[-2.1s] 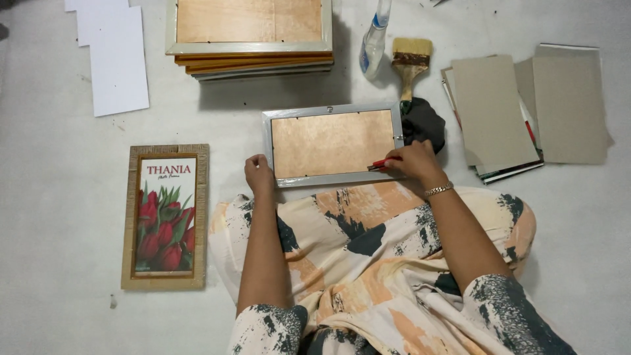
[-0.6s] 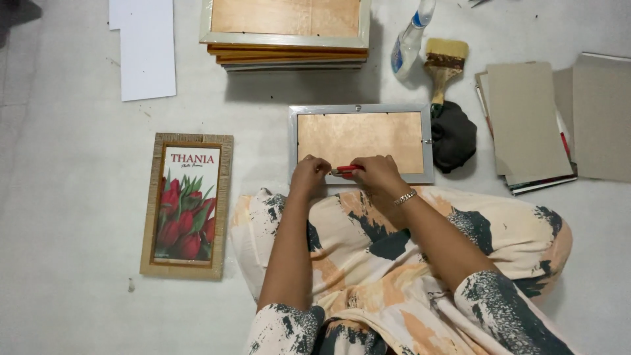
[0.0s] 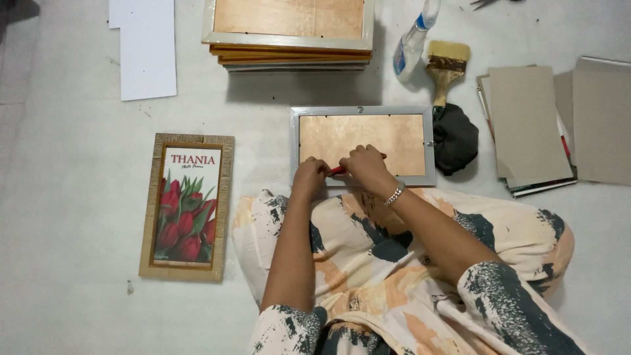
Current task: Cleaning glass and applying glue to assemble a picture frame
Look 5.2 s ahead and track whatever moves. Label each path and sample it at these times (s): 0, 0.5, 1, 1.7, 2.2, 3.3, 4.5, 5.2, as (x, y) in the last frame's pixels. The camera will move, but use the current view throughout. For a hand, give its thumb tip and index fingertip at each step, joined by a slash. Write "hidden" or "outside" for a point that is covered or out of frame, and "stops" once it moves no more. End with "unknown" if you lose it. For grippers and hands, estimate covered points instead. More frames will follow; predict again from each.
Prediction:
red utility knife: (347, 167) (337, 174) (321, 160) (319, 150) (316, 148) hidden (346, 133) (342, 125)
left hand: (322, 174)/(329, 175) (301, 163)/(301, 152) (306, 162)/(302, 148) (306, 161)/(305, 149) (307, 161)/(306, 150) (304, 156)/(303, 158) (312, 162)/(294, 146) (312, 161)/(294, 147)
right hand: (348, 169)/(348, 167) (350, 179)/(346, 174) (320, 160)/(320, 154) (320, 157)/(320, 151) (316, 157)/(316, 153) (265, 152)/(278, 150) (346, 139)/(345, 124) (346, 130)/(346, 121)

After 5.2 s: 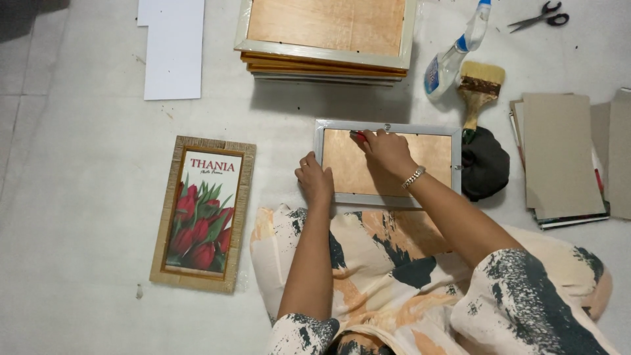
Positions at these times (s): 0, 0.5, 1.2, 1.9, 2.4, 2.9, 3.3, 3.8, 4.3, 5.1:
red utility knife: (363, 137) (370, 122) (430, 144) (429, 141) (434, 127) (448, 175) (436, 190) (434, 186) (454, 184) (451, 178)
left hand: (329, 171)/(313, 155) (329, 171)/(312, 154) (327, 171)/(311, 154) (327, 171)/(310, 154) (327, 171)/(310, 154) (326, 170)/(309, 155) (325, 170)/(308, 154) (324, 169)/(308, 154) (324, 169)/(308, 153) (350, 205)/(324, 155)
right hand: (367, 142)/(367, 134) (374, 119)/(377, 126) (431, 150)/(429, 137) (431, 146)/(429, 135) (432, 127)/(429, 124) (440, 169)/(445, 158) (429, 180)/(444, 171) (433, 173)/(439, 173) (449, 166)/(445, 170) (447, 178)/(448, 170)

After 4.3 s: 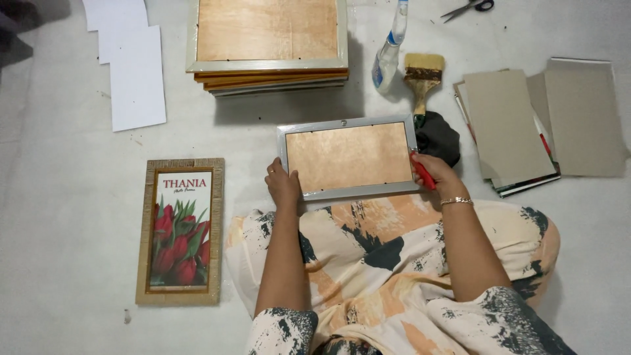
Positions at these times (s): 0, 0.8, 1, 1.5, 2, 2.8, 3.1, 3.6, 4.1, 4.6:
red utility knife: (423, 172) (418, 166) (414, 162) (417, 166) (420, 170) (423, 178) (425, 181) (421, 183) (425, 177) (423, 169)
left hand: (296, 174)/(278, 160) (324, 205)/(292, 160) (318, 204)/(289, 159) (317, 202)/(285, 159) (317, 187)/(282, 160) (315, 182)/(280, 160) (318, 183)/(282, 161) (308, 165)/(278, 158) (287, 165)/(285, 160) (271, 170)/(274, 163)
right hand: (416, 155)/(413, 159) (413, 167)/(414, 159) (408, 174)/(411, 155) (409, 178)/(421, 174) (417, 180)/(424, 176) (409, 153)/(417, 171) (410, 143)/(414, 150) (406, 162)/(404, 149) stops

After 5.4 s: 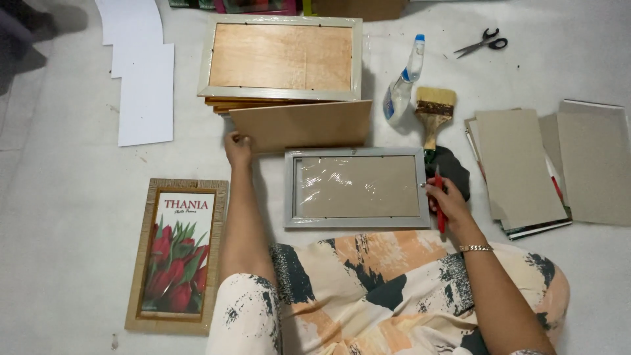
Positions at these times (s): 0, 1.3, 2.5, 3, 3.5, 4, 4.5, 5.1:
silver picture frame: (357, 187) (357, 187) (357, 187) (357, 187) (357, 187) (344, 197) stops
red utility knife: (440, 201) (454, 207) hidden (446, 228) stops
black cloth: (452, 171) (452, 171) (432, 174) (459, 163) (446, 170) (451, 188) stops
clear plastic film: (355, 186) (357, 197) (417, 179) (427, 193) (431, 203) stops
grey cardboard sheet: (360, 186) (360, 186) (360, 186) (360, 186) (351, 191) (338, 194) stops
left hand: (248, 138)/(237, 133) (336, 192)/(328, 173) (417, 204)/(410, 183) (429, 225)/(428, 199) (347, 207)/(348, 193) (301, 209)/(269, 192) stops
right hand: (426, 185)/(432, 180) (461, 188)/(473, 181) (422, 191)/(443, 171) (454, 183)/(463, 158) (434, 177)/(445, 163) (385, 220)/(386, 203) (393, 203)/(390, 197) (391, 203)/(391, 199)

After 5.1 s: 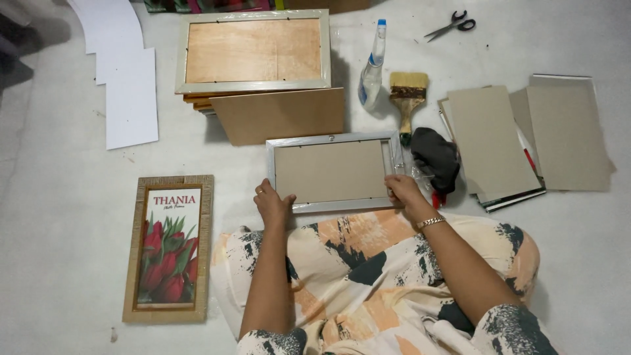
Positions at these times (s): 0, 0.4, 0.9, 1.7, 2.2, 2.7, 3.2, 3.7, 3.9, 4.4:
grey cardboard sheet: (330, 172) (332, 170) (336, 168) (587, 118) (565, 134) stops
wide paintbrush: (407, 100) (407, 100) (407, 100) (407, 100) (407, 100) (408, 94) (416, 87) (401, 171) (392, 177) (377, 174)
left hand: (295, 197)/(267, 181) (295, 197)/(268, 180) (298, 192)/(268, 181) (283, 184)/(264, 182) (284, 183)/(265, 182) (285, 184)/(267, 180) (286, 185)/(270, 182) stops
right hand: (386, 183)/(385, 179) (387, 180)/(386, 176) (392, 170)/(392, 164) (584, 176)/(590, 175) (519, 144)/(529, 139) (405, 134)/(411, 129) (421, 114)/(431, 115) (404, 151)/(414, 140) (389, 178)/(390, 169) (374, 170)/(374, 162)

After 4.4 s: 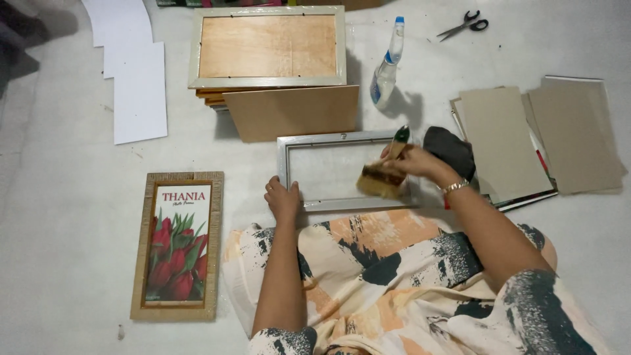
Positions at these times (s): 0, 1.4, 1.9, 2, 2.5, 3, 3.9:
wide paintbrush: (386, 172) (324, 176) (308, 180) (306, 174) (298, 148) (311, 145) (408, 145)
left hand: (296, 184)/(278, 178) (283, 173)/(281, 178) (270, 172)/(283, 175) stops
right hand: (384, 168)/(383, 160) (324, 173)/(323, 161) (303, 178)/(301, 166) (298, 172)/(299, 163) (302, 152)/(299, 144) (320, 152)/(311, 143) (399, 133)/(414, 131)

